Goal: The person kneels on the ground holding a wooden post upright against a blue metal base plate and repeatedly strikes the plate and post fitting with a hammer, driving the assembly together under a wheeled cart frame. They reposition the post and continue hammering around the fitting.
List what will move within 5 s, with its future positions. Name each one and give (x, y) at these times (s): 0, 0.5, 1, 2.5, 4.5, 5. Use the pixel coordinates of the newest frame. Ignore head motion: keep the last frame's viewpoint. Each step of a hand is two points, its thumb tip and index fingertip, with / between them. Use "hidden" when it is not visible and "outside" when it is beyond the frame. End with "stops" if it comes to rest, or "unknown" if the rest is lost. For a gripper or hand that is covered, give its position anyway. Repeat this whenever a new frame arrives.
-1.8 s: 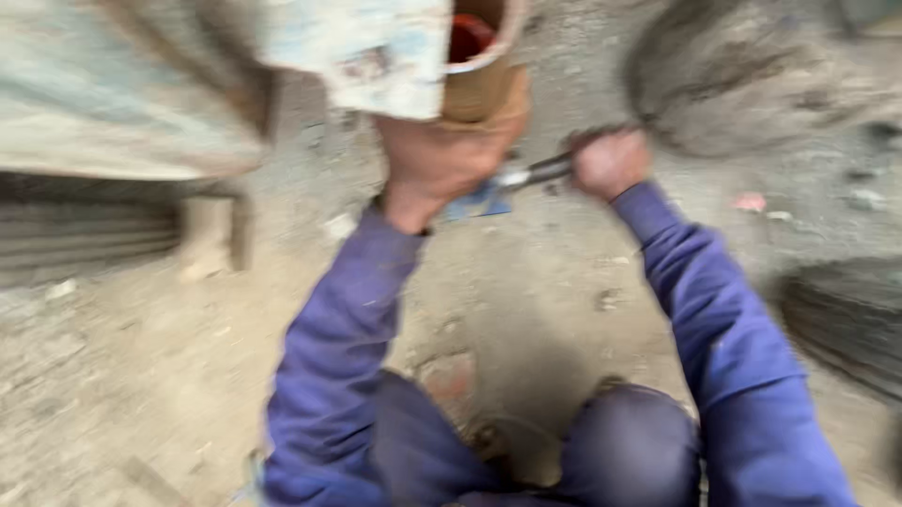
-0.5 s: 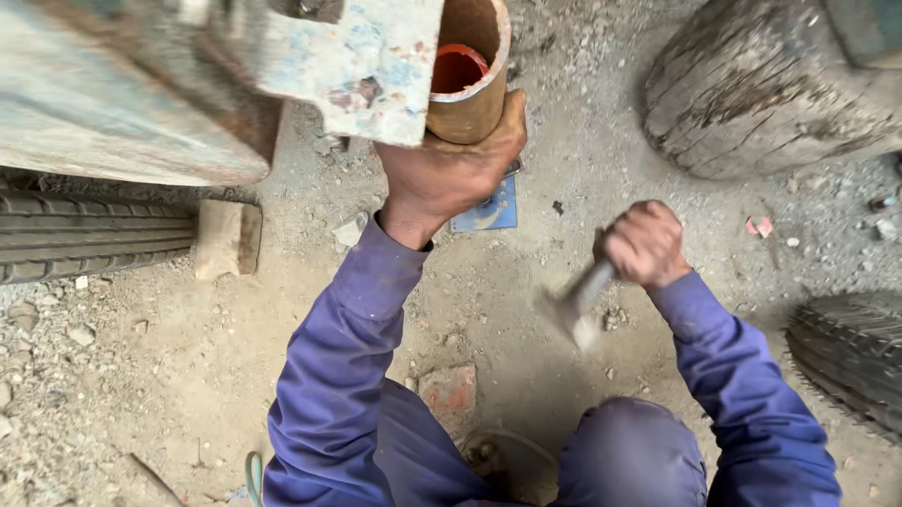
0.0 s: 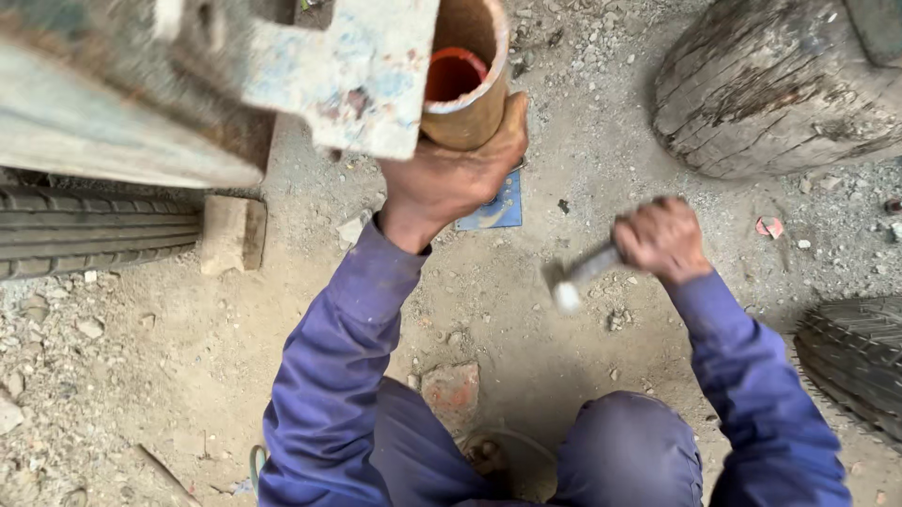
steel hammer: (592, 265) (584, 153) (615, 244) (629, 221) (683, 148) (627, 128)
rusty pipe post with screw fitting: (462, 121) (458, 123) (469, 110) hidden (429, 124) (426, 119)
left hand: (451, 83)/(494, 100) (456, 111)/(471, 75) (521, 111)/(490, 61) unknown
right hand: (588, 245)/(626, 236) (612, 174)/(622, 167) (619, 285)/(625, 272) (570, 289)/(572, 274) (625, 168)/(625, 179) (593, 164)/(609, 111)

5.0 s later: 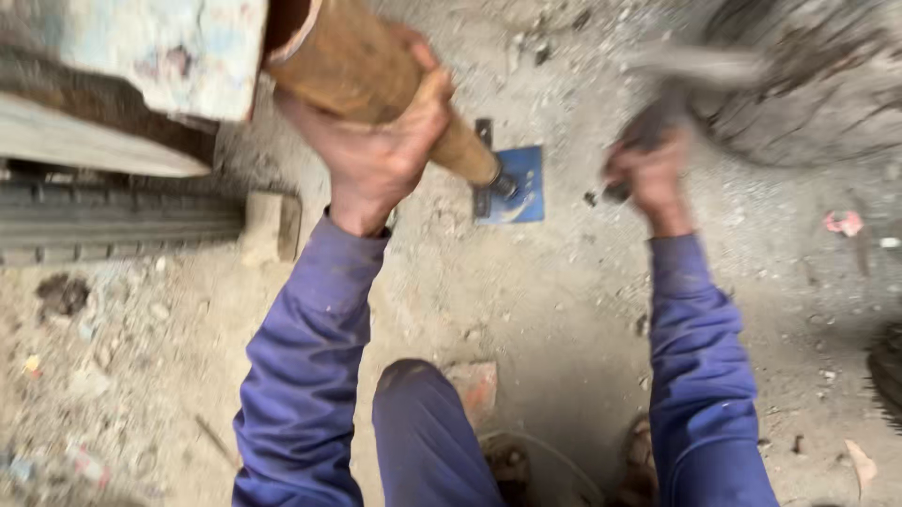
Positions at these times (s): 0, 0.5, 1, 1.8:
steel hammer: (665, 110) (553, 139) (594, 238) (500, 250)
rusty pipe post with screw fitting: (402, 101) (404, 100) (429, 96) hidden
left hand: (448, 75)/(363, 38) (453, 75)/(371, 27) (476, 69)/(451, 65) unknown
right hand: (626, 152)/(644, 92) (562, 181)/(565, 160) (569, 257)/(581, 245) (484, 292)/(493, 285)

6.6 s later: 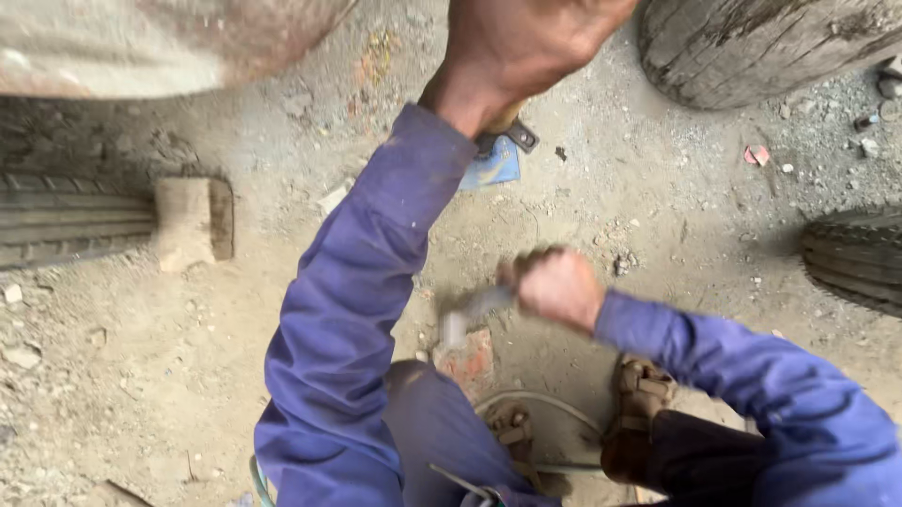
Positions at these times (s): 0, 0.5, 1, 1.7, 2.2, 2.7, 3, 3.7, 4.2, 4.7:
steel hammer: (482, 304) (501, 286) (506, 267) (623, 171) (612, 40) (569, 109) (604, 176) (519, 231) (537, 335) (514, 314)
rusty pipe post with screw fitting: hidden (539, 20) (529, 6) outside outside outside (466, 16) (462, 14) (470, 20) (469, 23)
right hand: (516, 275)/(521, 272) (538, 260)/(541, 257) (539, 241)/(541, 236) (599, 222)/(606, 188) (561, 114)/(590, 71) (541, 172)/(558, 132) (571, 199)/(585, 181) (507, 246)/(519, 248) (519, 237)/(527, 249) (520, 253)/(524, 264)

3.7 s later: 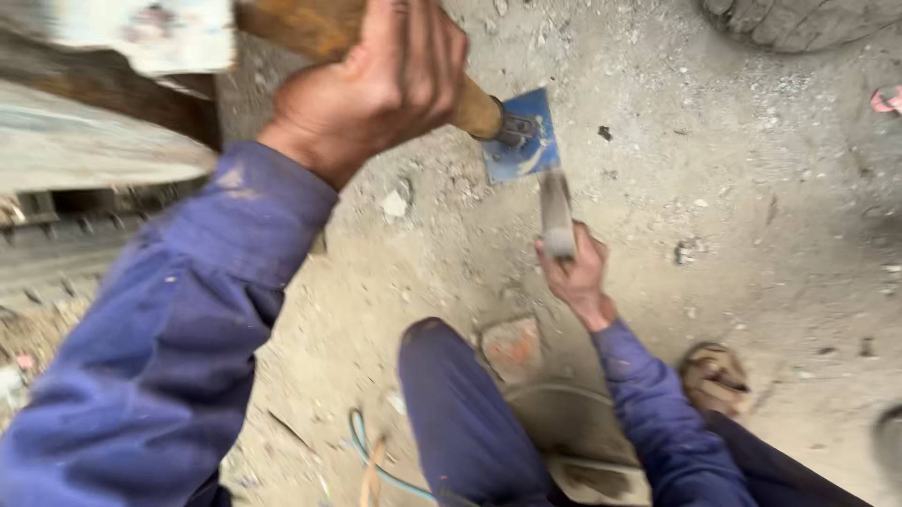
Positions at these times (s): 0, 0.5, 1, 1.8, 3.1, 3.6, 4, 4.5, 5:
steel hammer: (558, 225) (555, 337) (551, 311) (550, 149) (677, 291) (696, 268) (574, 149) (568, 125) (570, 124)
left hand: (417, 37)/(370, 7) (421, 36)/(368, 27) (410, 30)/(361, 20) (424, 18)/(363, 21) (392, 43)/(350, 24) (397, 40)/(351, 40) (413, 32)/(362, 36) (416, 40)/(368, 32) (391, 46)/(353, 26)
right hand: (544, 241)/(559, 243) (536, 238)/(549, 248) (559, 248)/(562, 259) (561, 166)/(571, 157) (613, 226)/(626, 212) (624, 208)/(635, 213) (582, 172)/(585, 159) (550, 145)/(558, 134) (534, 144)/(534, 112)

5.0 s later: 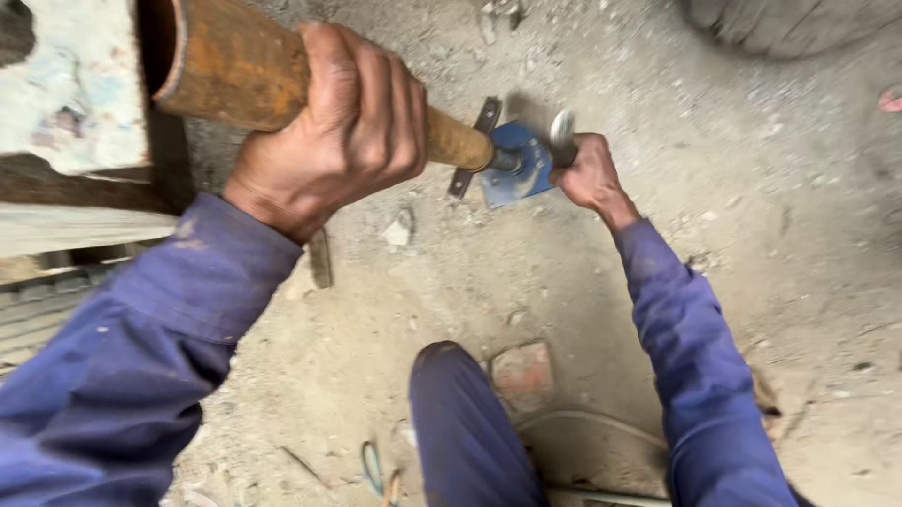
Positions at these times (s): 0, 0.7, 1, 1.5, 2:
steel hammer: (560, 141) (733, 93) (544, 121) (608, 117) (572, 156)
rusty pipe post with screw fitting: (359, 104) (363, 107) (362, 102) (395, 89) (378, 105)
left hand: (354, 82)/(314, 66) (359, 79)/(315, 74) (364, 75)/(314, 69) (411, 46)/(373, 20) (382, 75)/(336, 64)
right hand: (525, 163)/(522, 131) (628, 133)/(635, 139) (532, 170)/(536, 164) (587, 170)/(598, 150) (546, 187)/(552, 180)

